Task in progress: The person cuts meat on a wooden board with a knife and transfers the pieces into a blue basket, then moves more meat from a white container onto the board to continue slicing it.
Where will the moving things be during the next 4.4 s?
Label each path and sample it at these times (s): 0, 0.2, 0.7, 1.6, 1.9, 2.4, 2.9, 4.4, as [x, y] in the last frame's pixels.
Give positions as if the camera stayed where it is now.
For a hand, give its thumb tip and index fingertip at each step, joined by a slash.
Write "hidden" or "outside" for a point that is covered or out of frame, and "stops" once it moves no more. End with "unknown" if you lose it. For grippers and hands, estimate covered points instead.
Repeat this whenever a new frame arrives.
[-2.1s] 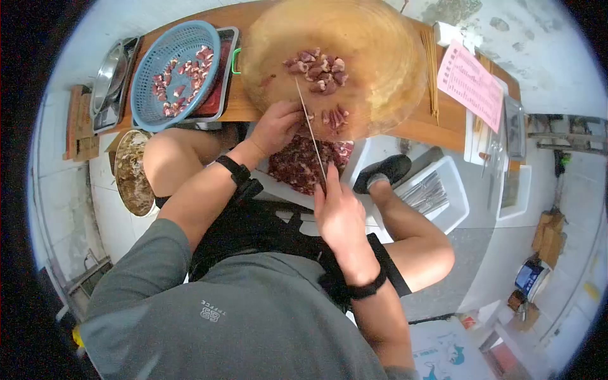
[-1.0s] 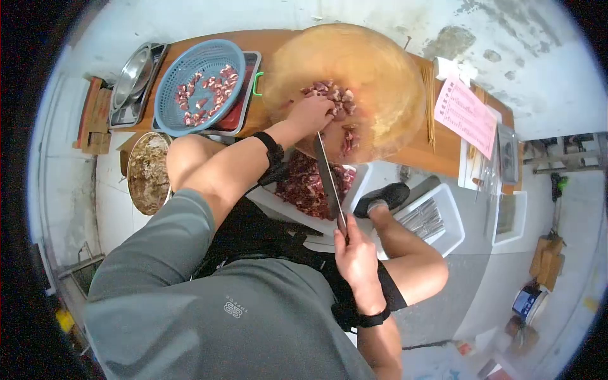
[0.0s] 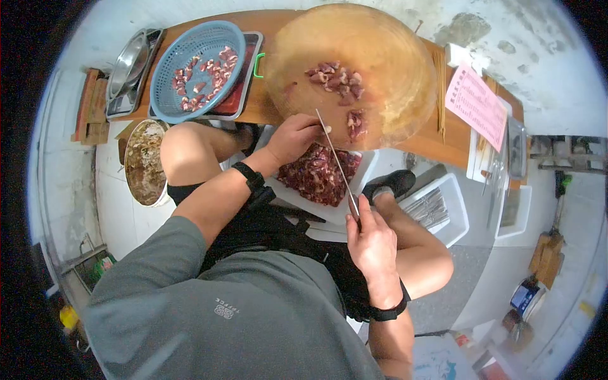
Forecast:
steel cleaver: [339, 165] [335, 163] [329, 151] [352, 170] [347, 170] [343, 164] [334, 163] [325, 151]
raw meat piece: hidden hidden hidden [348, 95] [337, 100] [321, 131] [319, 130] hidden
left hand: [319, 137]/[332, 129] [317, 134]/[332, 128] [316, 135]/[327, 128] [350, 101]/[346, 93] [336, 106]/[338, 100] [315, 137]/[320, 129] [313, 137]/[319, 131] [322, 80]/[321, 74]
right hand: [349, 217]/[362, 194] [345, 218]/[358, 195] [335, 202]/[349, 180] [359, 225]/[373, 206] [352, 224]/[364, 207] [349, 217]/[364, 196] [343, 217]/[355, 194] [330, 201]/[341, 182]

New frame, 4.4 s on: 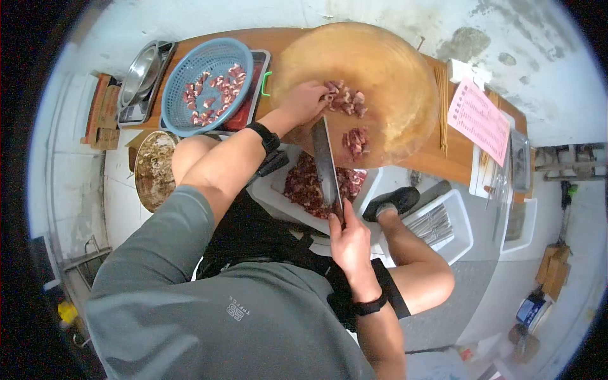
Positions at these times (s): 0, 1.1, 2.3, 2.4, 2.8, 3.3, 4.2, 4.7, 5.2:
steel cleaver: [328, 169] [336, 183] [373, 164] [384, 170] [364, 162] [342, 194] [357, 185] [340, 181] [336, 172]
raw meat piece: [326, 98] [323, 148] hidden hidden hidden hidden hidden hidden hidden
left hand: [326, 99]/[325, 93] [317, 156]/[323, 148] [329, 142]/[331, 135] [340, 134]/[343, 125] [339, 140]/[349, 121] [313, 164]/[316, 155] [325, 149]/[330, 143] [321, 149]/[328, 142] [319, 149]/[329, 141]
right hand: [332, 217]/[343, 200] [345, 233]/[356, 212] [370, 214]/[385, 199] [379, 215]/[394, 200] [367, 209]/[377, 193] [356, 242]/[365, 223] [362, 236]/[373, 220] [347, 232]/[360, 212] [343, 222]/[357, 201]

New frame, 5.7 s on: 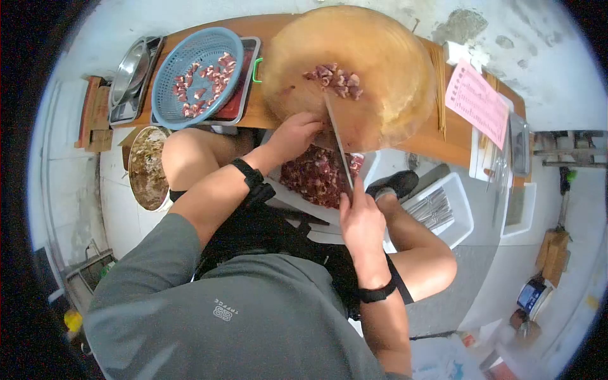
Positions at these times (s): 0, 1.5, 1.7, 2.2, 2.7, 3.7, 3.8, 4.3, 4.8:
steel cleaver: [340, 144] [343, 162] [337, 166] [331, 154] [367, 148] [348, 168] [344, 167] [335, 162] [328, 141]
left hand: [313, 132]/[324, 125] [318, 138]/[323, 131] [318, 139]/[324, 132] [318, 139]/[326, 134] [330, 129]/[338, 119] [321, 138]/[325, 132] [322, 138]/[326, 132] [318, 137]/[326, 132] [314, 136]/[324, 130]
right hand: [342, 195]/[358, 176] [348, 214]/[362, 195] [341, 219]/[356, 197] [333, 207]/[349, 187] [361, 195]/[377, 179] [353, 220]/[366, 201] [350, 221]/[364, 202] [339, 217]/[355, 196] [329, 187]/[345, 168]

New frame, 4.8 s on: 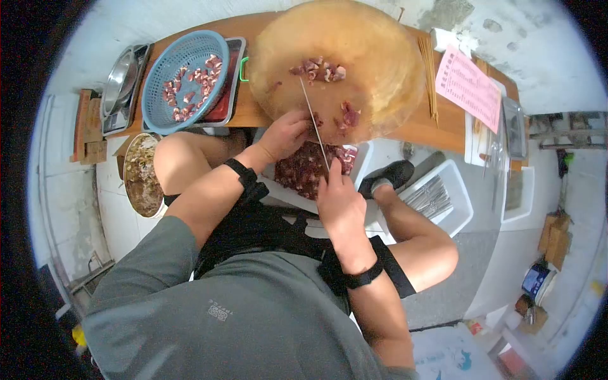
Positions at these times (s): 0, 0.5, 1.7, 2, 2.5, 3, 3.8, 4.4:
steel cleaver: [317, 133] [347, 148] [337, 179] [329, 177] [351, 137] [344, 146] [354, 162] [361, 157]
raw meat piece with white fat: hidden hidden hidden hidden hidden hidden [336, 72] [332, 90]
left hand: [303, 130]/[313, 123] [305, 128]/[312, 118] [304, 130]/[305, 127] [290, 123]/[293, 124] [279, 114]/[282, 112] [321, 118]/[326, 114] [311, 110]/[310, 105] [329, 104]/[332, 98]
right hand: [321, 180]/[336, 160] [349, 194]/[360, 172] [347, 214]/[347, 208] [341, 214]/[341, 210] [359, 179]/[359, 176] [352, 189]/[363, 171] [365, 215]/[375, 197] [365, 208]/[374, 192]

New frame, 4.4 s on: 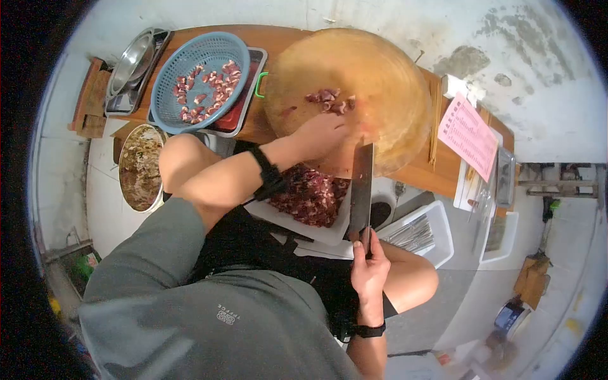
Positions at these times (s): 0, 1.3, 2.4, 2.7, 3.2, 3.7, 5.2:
steel cleaver: [362, 195] [332, 175] [333, 186] [343, 183] [328, 184] [328, 175] [338, 187]
raw meat piece with white fat: [345, 125] [326, 151] [350, 149] [350, 149] [350, 149] [350, 149] hidden
raw meat piece: hidden [314, 98] [317, 97] [321, 148] [319, 147] [321, 146] hidden
left hand: [338, 138]/[342, 133] [317, 157]/[324, 151] [314, 101]/[315, 96] [315, 153]/[320, 148] [313, 151]/[319, 146] [309, 153]/[316, 147] [307, 154]/[316, 149]
right hand: [358, 243]/[369, 229] [336, 227]/[349, 210] [338, 234]/[349, 217] [345, 232]/[357, 217] [331, 236]/[346, 217] [330, 224]/[345, 206] [341, 234]/[353, 218]

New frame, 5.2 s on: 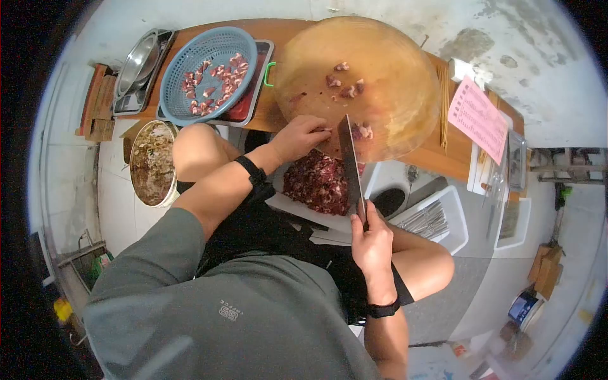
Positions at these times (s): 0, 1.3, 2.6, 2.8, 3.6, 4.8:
steel cleaver: [351, 168] [341, 152] [346, 165] [342, 172] [333, 161] [344, 168]
raw meat piece with white fat: [349, 91] [349, 91] [328, 137] [327, 137] [327, 138] hidden
left hand: [319, 139]/[327, 133] [318, 138]/[324, 133] [320, 144]/[325, 138] [322, 146]/[329, 139] [319, 145]/[327, 139] [334, 88]/[337, 82]
right hand: [355, 216]/[367, 199] [343, 195]/[356, 183] [351, 216]/[363, 200] [349, 219]/[363, 201] [338, 208]/[352, 190] [350, 218]/[362, 201]

